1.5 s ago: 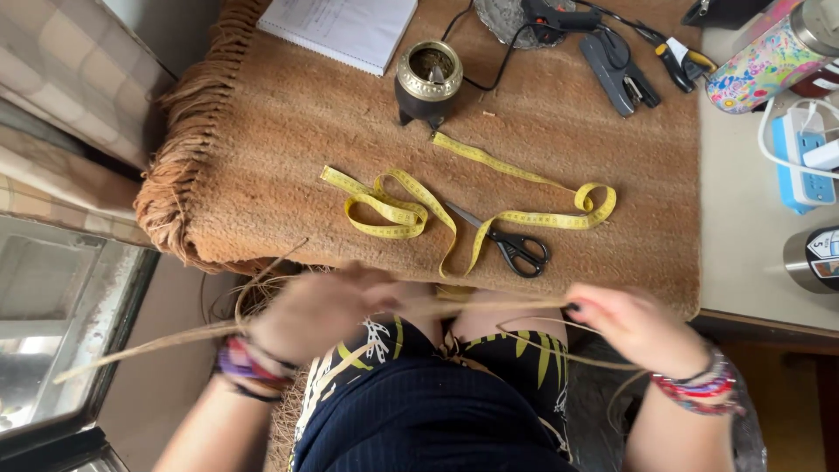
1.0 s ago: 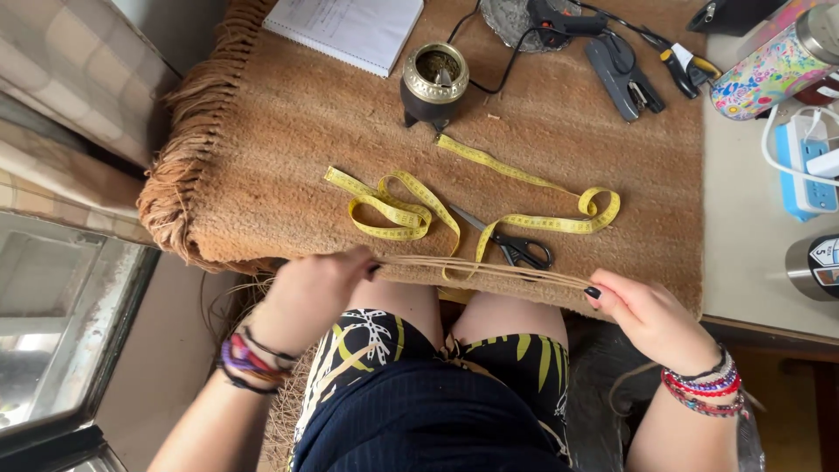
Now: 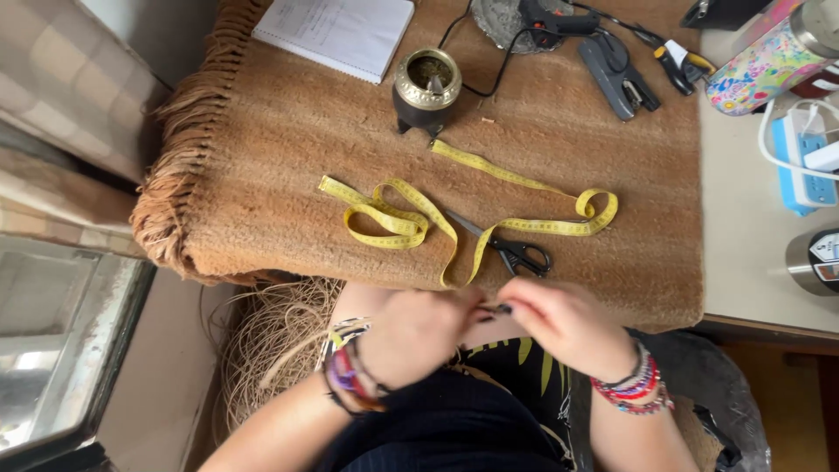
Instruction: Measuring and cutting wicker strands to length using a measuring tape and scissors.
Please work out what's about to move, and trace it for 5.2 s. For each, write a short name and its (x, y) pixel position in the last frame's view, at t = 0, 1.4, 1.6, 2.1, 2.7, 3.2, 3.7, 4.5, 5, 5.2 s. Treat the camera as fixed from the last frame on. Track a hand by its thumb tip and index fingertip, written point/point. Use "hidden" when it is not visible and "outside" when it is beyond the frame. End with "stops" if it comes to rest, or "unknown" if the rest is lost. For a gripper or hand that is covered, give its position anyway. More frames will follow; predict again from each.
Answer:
yellow measuring tape: (452, 226) (480, 193) (483, 198) (425, 192) (467, 240) (482, 238) (493, 233) stops
long tan wicker strands: hidden (338, 175) (340, 173) (342, 218) (418, 214) (430, 208) (428, 210) (457, 208) (486, 223) (479, 218)
left hand: (479, 319)/(471, 306) (324, 195)/(319, 171) (345, 194)/(340, 190) (400, 227)/(409, 229) (328, 194)/(333, 197) (297, 174)/(299, 181) (366, 226)/(354, 231) (352, 188)/(343, 192) (479, 221)/(471, 228) (428, 213)/(422, 217)
right hand: (512, 307)/(491, 296) (377, 185)/(369, 180) (380, 185)/(373, 178) (398, 214)/(386, 206) (537, 257)/(520, 245) (568, 264)/(553, 257) (537, 250)/(532, 251) (576, 235)/(565, 230) (512, 228)/(494, 219) (545, 232)/(533, 224)

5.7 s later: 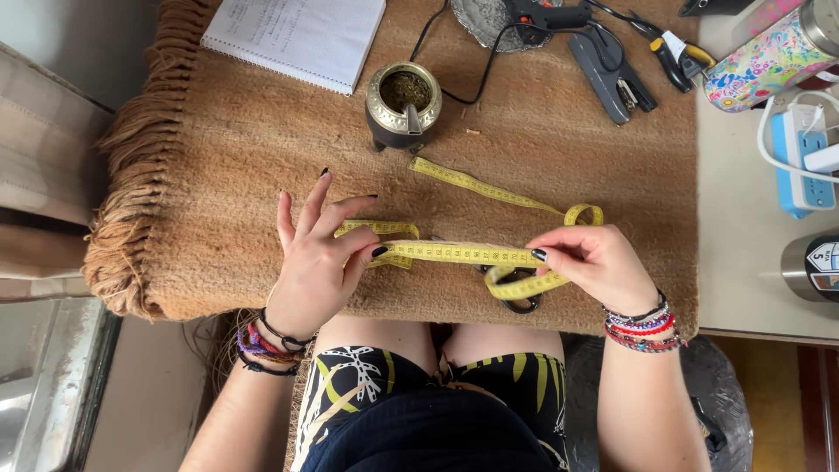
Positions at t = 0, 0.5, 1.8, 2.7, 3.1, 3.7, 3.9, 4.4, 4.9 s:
yellow measuring tape: (478, 254) (472, 241) (459, 201) stops
black-handled scissors: (505, 283) (505, 283) (505, 283) (478, 340) (477, 345) (504, 321) (505, 235) (491, 239) (491, 239)
long tan wicker strands: (459, 243) (459, 229) (499, 219) (470, 311) (461, 338) (446, 305) (444, 304) (465, 284) (467, 303)
left hand: (379, 246)/(372, 250) (382, 240)/(373, 243) (468, 223)/(471, 217) (448, 321)/(453, 326) (447, 340)/(450, 375) (430, 320)/(434, 347) (426, 316)/(428, 341) (447, 305)/(460, 307) (459, 309)/(475, 294)
right hand: (542, 260)/(528, 251) (538, 239)/(533, 225) (544, 243)/(538, 231) (475, 382)/(460, 350) (467, 389)/(469, 370) (497, 358)/(494, 350) (531, 268)/(522, 232) (497, 300)/(480, 317) (482, 327)/(463, 327)

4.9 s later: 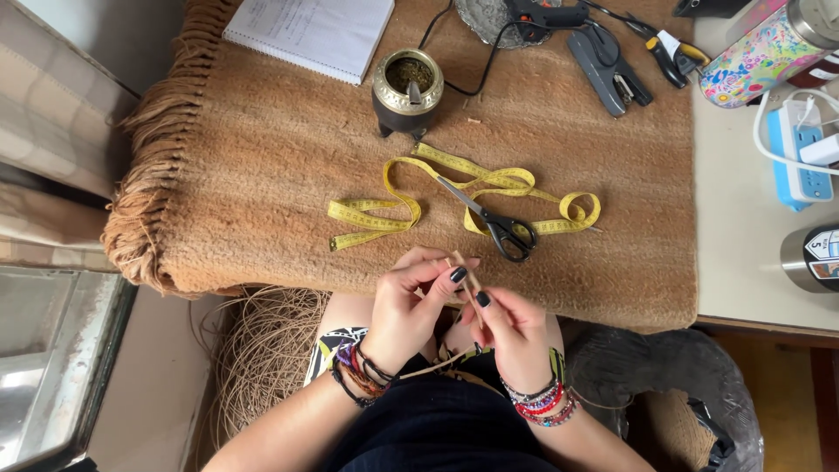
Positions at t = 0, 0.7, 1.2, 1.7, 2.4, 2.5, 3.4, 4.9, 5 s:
long tan wicker strands: (465, 273) (464, 284) (505, 344) (481, 327) (476, 314) (483, 346) (510, 344) (496, 310) (494, 317)
left hand: (457, 274)/(473, 263) (381, 235)/(397, 230) (503, 345)/(492, 329) (373, 306)/(373, 304) (357, 311)/(349, 316) (411, 347)/(404, 350) (467, 348)/(464, 353) (369, 308)/(374, 305) (417, 375)/(428, 300)
right hand: (480, 298)/(461, 300) (543, 326)/(533, 340) (510, 337)/(500, 338) (589, 346)/(578, 340) (604, 348)/(593, 346) (559, 354)/(547, 350) (553, 349)/(539, 346) (630, 335)/(618, 339) (599, 333)/(590, 328)

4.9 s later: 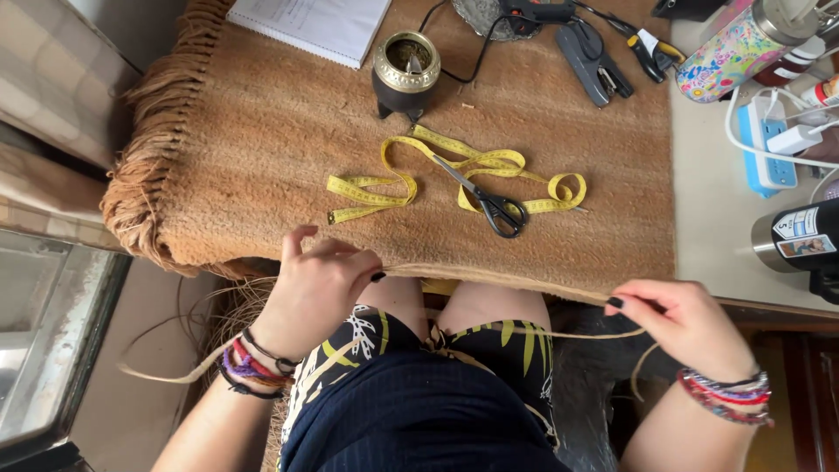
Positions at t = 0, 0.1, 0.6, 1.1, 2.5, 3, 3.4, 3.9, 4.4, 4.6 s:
long tan wicker strands: (492, 277) (489, 289) (496, 274) (499, 295) (490, 278) (495, 306) (474, 278) (460, 264) (470, 283) (470, 285)
left hand: (371, 270)/(375, 269) (415, 339)/(426, 271) (377, 268)/(381, 268) (442, 301)/(460, 305) (387, 284)/(420, 278) (499, 309)/(487, 298) (432, 274)/(431, 272) (409, 264)/(408, 266) (447, 286)/(448, 290) (414, 279)/(423, 275)
right hand: (618, 302)/(607, 307) (589, 300)/(580, 298) (624, 293)/(612, 300) (550, 302)/(538, 303) (573, 293)/(562, 290) (505, 303)/(496, 302) (499, 301)/(501, 246) (510, 289)/(487, 293) (478, 294)/(465, 281) (512, 291)/(494, 294)

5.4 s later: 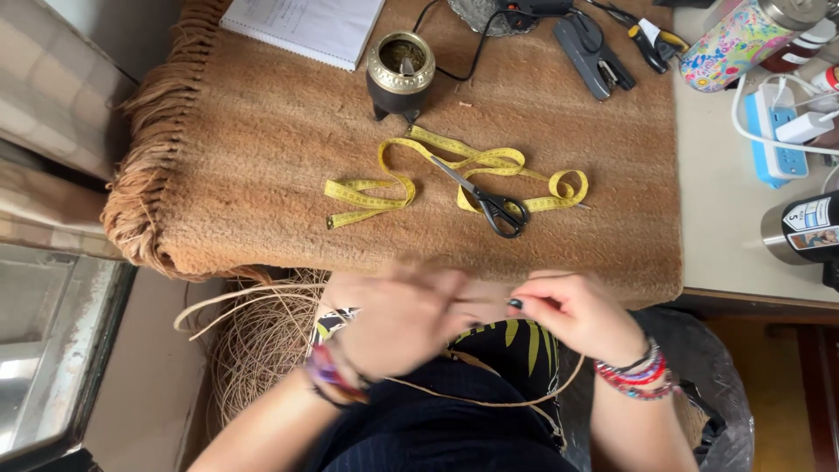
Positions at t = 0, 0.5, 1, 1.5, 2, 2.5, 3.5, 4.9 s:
black-handled scissors: (485, 201) (485, 201) (485, 201) (485, 201) (485, 201) (485, 201) (511, 199) (505, 228)
long tan wicker strands: (488, 302) (471, 263) (499, 292) (487, 304) (468, 274) (479, 281) (421, 238) (432, 268)
left hand: (480, 309)/(464, 280) (348, 254)/(350, 252) (449, 309)/(466, 298) (495, 334)/(489, 276) (409, 284)/(406, 241) (411, 283)/(404, 286) (400, 254)/(406, 257) (419, 283)/(427, 303)
right hand: (518, 299)/(508, 306) (590, 286)/(575, 295) (543, 300)/(529, 297) (499, 302)/(492, 302) (548, 293)/(537, 287) (555, 288)/(546, 284) (528, 233)/(528, 195) (496, 275)/(505, 232)

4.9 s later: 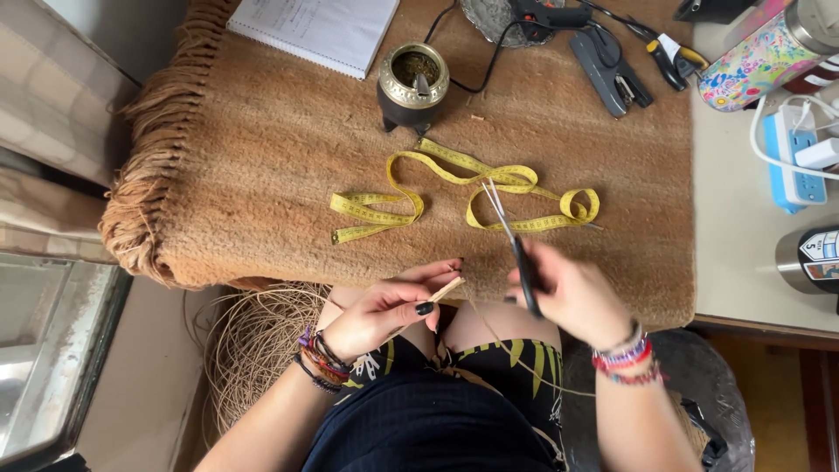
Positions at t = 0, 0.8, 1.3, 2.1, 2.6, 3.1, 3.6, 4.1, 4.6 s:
black-handled scissors: (518, 249) (501, 240) stops
long tan wicker strands: (443, 292) (432, 242) (468, 255) (472, 313) (488, 301) (509, 339) (485, 309) (504, 300) (508, 335)
left hand: (429, 307)/(436, 328) (437, 258)/(458, 260) (467, 272)/(484, 268) (458, 312)/(460, 268) (364, 292)/(375, 285) (505, 342)/(489, 341) (339, 327)/(380, 306) (377, 300)/(398, 283) (525, 354)/(499, 327)
right hand: (506, 295)/(516, 250) (486, 289)/(470, 284) (471, 286)/(463, 282) (504, 321)/(486, 315) (607, 333)/(595, 340) (525, 341)/(508, 335) (601, 332)/(589, 325) (615, 330)/(603, 326) (519, 335)/(507, 327)

